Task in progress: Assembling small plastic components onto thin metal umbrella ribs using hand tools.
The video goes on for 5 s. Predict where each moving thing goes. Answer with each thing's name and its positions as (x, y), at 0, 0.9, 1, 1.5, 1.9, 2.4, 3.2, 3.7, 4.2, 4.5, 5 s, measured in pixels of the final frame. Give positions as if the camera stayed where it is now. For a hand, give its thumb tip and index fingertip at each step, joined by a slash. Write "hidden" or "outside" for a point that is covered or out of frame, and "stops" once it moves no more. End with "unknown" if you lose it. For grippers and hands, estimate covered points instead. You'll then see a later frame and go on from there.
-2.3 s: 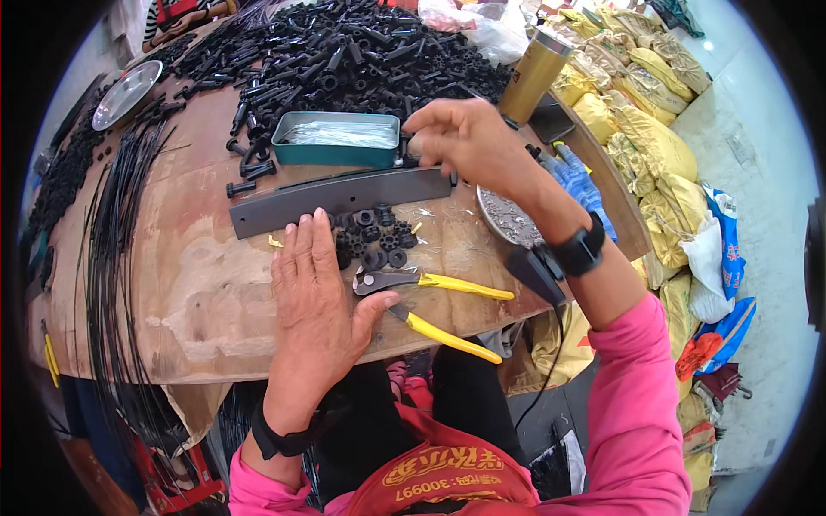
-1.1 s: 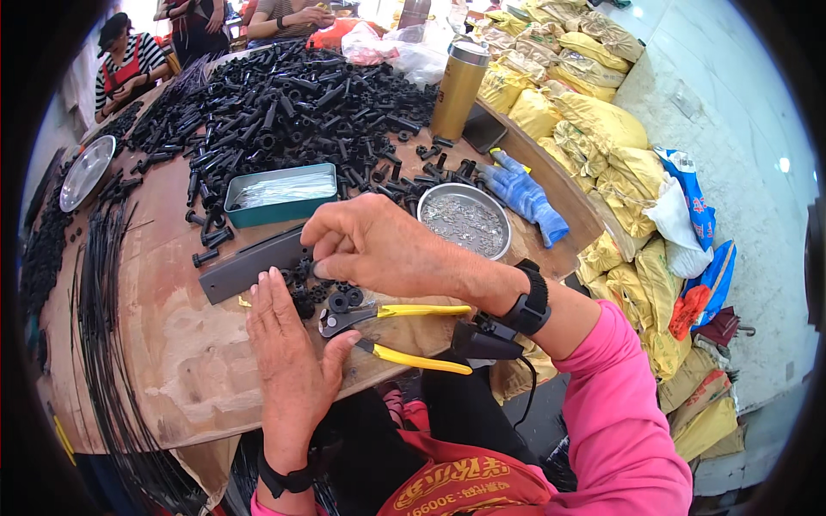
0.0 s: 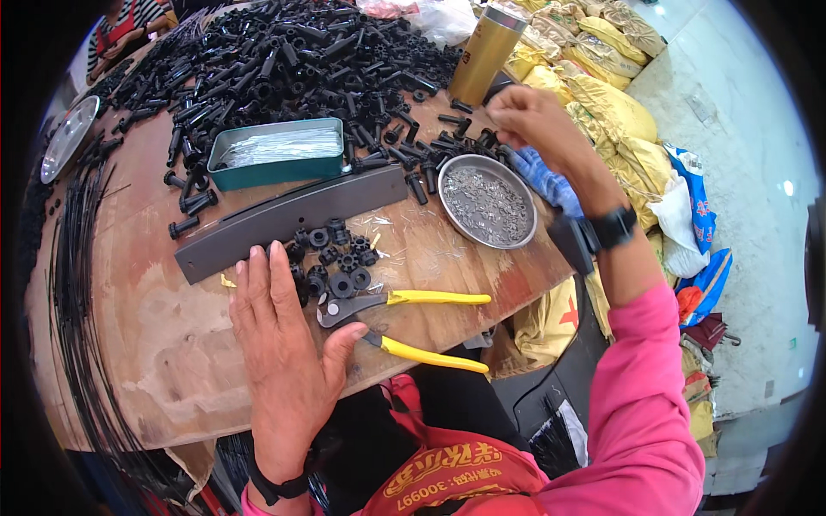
round metal dish of small metal bits: (487, 201) (486, 185) (489, 182) (484, 209) stops
right hand: (495, 119)/(492, 122) (531, 173)/(538, 173) (538, 164)/(542, 164) (523, 192)/(531, 207) (516, 177)/(512, 161) (432, 125)/(413, 110) (503, 9)/(483, 1) (426, 99)/(401, 81) (421, 113)/(391, 82) (406, 119)/(376, 94) (411, 100)/(406, 91)

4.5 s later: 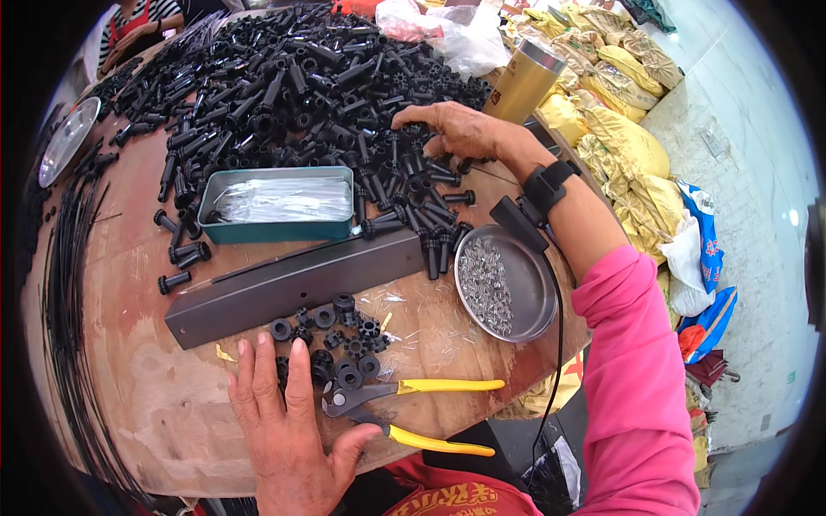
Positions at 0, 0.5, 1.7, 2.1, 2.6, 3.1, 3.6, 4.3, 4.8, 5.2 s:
left hand: (377, 426)/(293, 347) (381, 417)/(272, 330) (370, 399)/(274, 324) unknown
right hand: (429, 157)/(399, 126) (436, 137)/(432, 126) (443, 125)/(437, 103) (445, 133)/(445, 121) (429, 138)/(427, 126) (451, 114)/(448, 106) (426, 281)/(401, 249) (456, 407)/(441, 367) (392, 317)/(367, 285) (412, 297)/(402, 278)

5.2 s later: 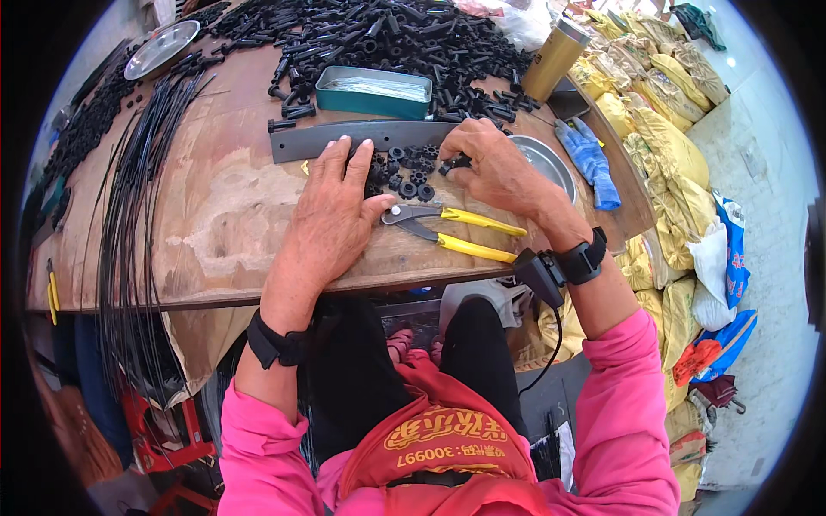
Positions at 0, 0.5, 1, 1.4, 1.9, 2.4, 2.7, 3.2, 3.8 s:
left hand: (380, 197)/(365, 141) (376, 195)/(363, 143) (382, 198)/(362, 145) (384, 199)/(364, 146) (377, 196)/(366, 143) (372, 194)/(365, 143) (362, 187)/(358, 142) (345, 177)/(336, 141) (343, 162)/(332, 133)
right hand: (457, 174)/(451, 159) (487, 144)/(469, 127) (441, 175)/(432, 147) (447, 167)/(429, 139) (456, 171)/(441, 150) (439, 193)/(428, 174) (415, 185)/(417, 158) (430, 157)/(424, 144) (429, 162)/(428, 161)

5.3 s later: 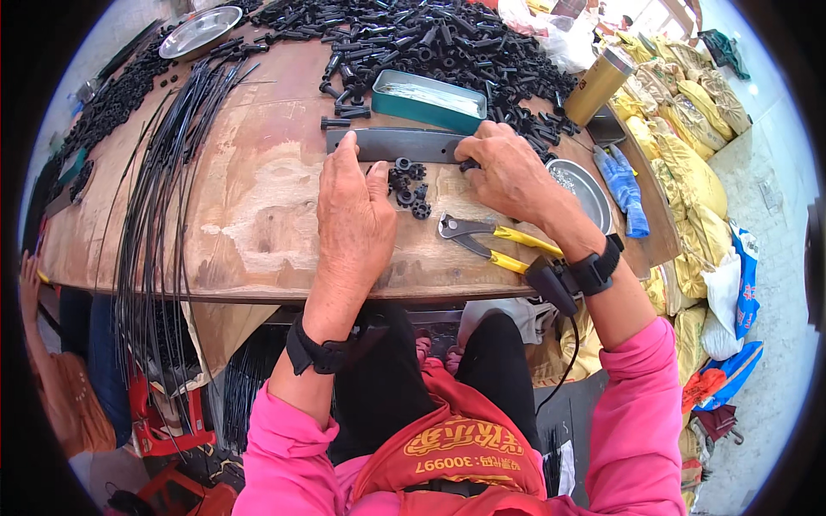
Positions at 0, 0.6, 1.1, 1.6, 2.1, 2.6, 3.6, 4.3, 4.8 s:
left hand: (379, 165)/(351, 136) (368, 157)/(343, 134) (359, 150)/(339, 132) (359, 145)/(343, 132) (336, 145)/(319, 133) (329, 142)/(311, 135) (289, 144)/(288, 130) (450, 238)/(435, 161) (459, 248)/(442, 175)
right hand: (473, 171)/(465, 160) (440, 182)/(442, 175) (411, 228)/(404, 199) (433, 184)/(440, 161) (434, 180)/(415, 156) (433, 177)/(410, 168) (359, 242)/(347, 227) (550, 113)/(545, 106) (520, 108)/(518, 98)

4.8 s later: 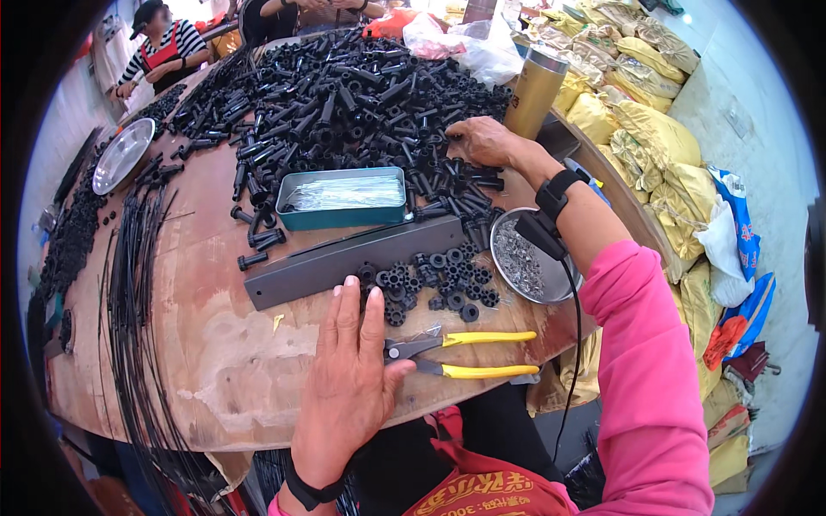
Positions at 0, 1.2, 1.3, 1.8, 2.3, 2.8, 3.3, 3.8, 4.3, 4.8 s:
left hand: (412, 363)/(371, 293) (412, 368)/(373, 297) (412, 366)/(372, 297) (404, 348)/(367, 290) (401, 345)/(365, 288) (408, 332)/(362, 273) (402, 329)/(359, 276) (389, 338)/(350, 284) (387, 340)/(345, 284) (394, 335)/(350, 278)
right hand: (455, 149)/(450, 136) (428, 152)/(428, 150) (427, 152)/(426, 151) (427, 150)/(423, 150) (429, 151)/(428, 145) (467, 224)/(464, 208) (562, 473)/(559, 474) (525, 481)/(520, 480) (541, 485)/(536, 484) (566, 492)/(561, 489)

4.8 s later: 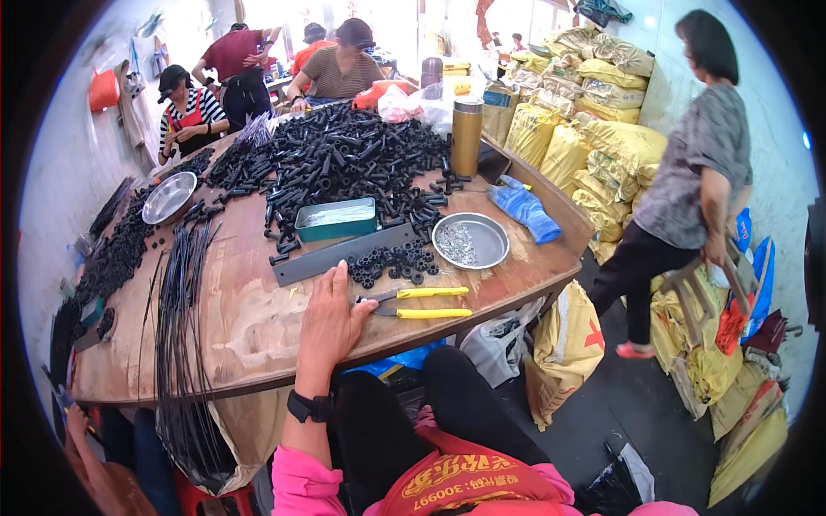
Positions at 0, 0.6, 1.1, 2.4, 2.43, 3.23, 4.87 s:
left hand: (370, 302)/(340, 263) (374, 300)/(343, 259) (370, 296)/(336, 256) (341, 344)/(293, 299) (335, 366)/(278, 315) (170, 384)/(175, 392) (203, 285)/(127, 252)
right hand: (564, 477)/(560, 475) (576, 495)/(571, 492) (591, 492)/(586, 487) (526, 436)/(514, 434) (521, 442)/(510, 439) (244, 383)/(188, 348) unknown

